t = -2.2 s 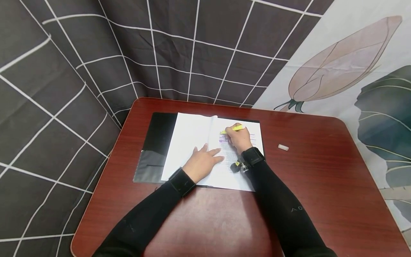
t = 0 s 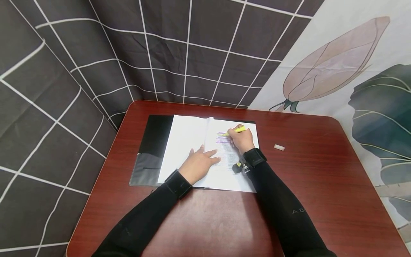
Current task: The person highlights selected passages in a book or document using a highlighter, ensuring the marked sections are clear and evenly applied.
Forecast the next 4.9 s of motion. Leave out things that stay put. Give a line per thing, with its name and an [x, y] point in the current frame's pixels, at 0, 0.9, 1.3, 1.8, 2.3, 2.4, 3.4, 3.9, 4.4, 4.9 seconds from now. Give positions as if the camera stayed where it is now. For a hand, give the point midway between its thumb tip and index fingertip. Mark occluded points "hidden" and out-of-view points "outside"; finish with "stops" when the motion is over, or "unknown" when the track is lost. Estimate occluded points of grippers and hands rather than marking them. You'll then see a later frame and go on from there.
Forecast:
yellow highlighter: [237, 131] [239, 131] [240, 131] [242, 132] [244, 132] [244, 132] [248, 133] [250, 133] [252, 133] [254, 133]
right hand: [233, 133] [236, 134] [237, 134] [239, 134] [240, 135] [240, 135] [244, 135] [246, 136] [248, 135] [250, 135]

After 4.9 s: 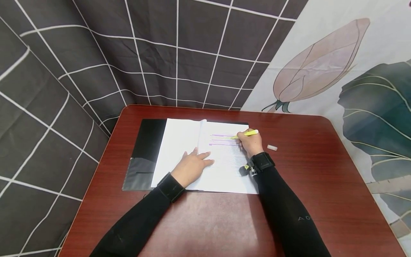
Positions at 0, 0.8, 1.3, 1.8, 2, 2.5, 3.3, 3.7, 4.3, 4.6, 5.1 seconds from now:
yellow highlighter: [246, 134] [249, 134] [251, 134] [254, 135] [254, 135] [257, 135] [260, 136] [260, 136] [257, 132] [233, 133] [222, 133]
right hand: [243, 136] [245, 136] [247, 136] [250, 137] [250, 137] [252, 137] [256, 137] [256, 137] [251, 133] [230, 134] [219, 134]

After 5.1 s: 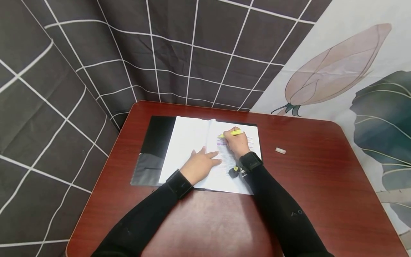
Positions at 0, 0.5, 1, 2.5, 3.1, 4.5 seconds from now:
yellow highlighter: [232, 133] [232, 134] [231, 134] [237, 134] [238, 135] [243, 135]
right hand: [228, 135] [228, 136] [228, 136] [234, 137] [236, 137] [241, 137]

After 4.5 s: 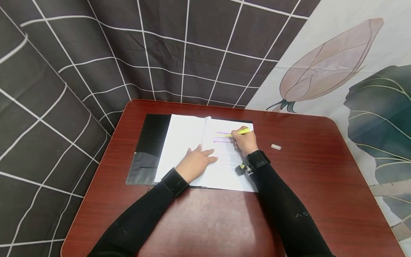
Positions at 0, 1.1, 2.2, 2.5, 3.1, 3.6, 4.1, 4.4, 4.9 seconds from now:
yellow highlighter: [239, 133] [244, 133] [247, 133] [249, 133] [252, 133] [253, 134] [254, 134] [255, 134] [260, 134]
right hand: [236, 135] [240, 135] [244, 135] [245, 135] [248, 135] [249, 135] [249, 136] [250, 135] [255, 132]

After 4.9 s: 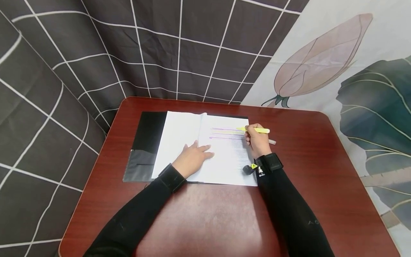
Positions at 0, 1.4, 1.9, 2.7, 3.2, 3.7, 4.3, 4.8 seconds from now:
yellow highlighter: [255, 130] [250, 137] [252, 137] [229, 134] [226, 134] [226, 135] [229, 134] [225, 135]
right hand: [250, 128] [247, 136] [248, 136] [227, 135] [225, 136] [225, 135] [228, 134] [223, 137]

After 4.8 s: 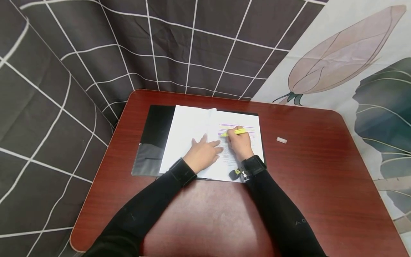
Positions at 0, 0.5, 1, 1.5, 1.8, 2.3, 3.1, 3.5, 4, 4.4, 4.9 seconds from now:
yellow highlighter: [235, 132] [233, 133] [232, 132] [232, 133] [234, 132] [236, 132] [238, 133] [239, 133] [242, 133] [244, 133] [245, 134]
right hand: [233, 134] [230, 134] [229, 134] [230, 134] [231, 134] [233, 134] [236, 135] [237, 135] [240, 135] stops

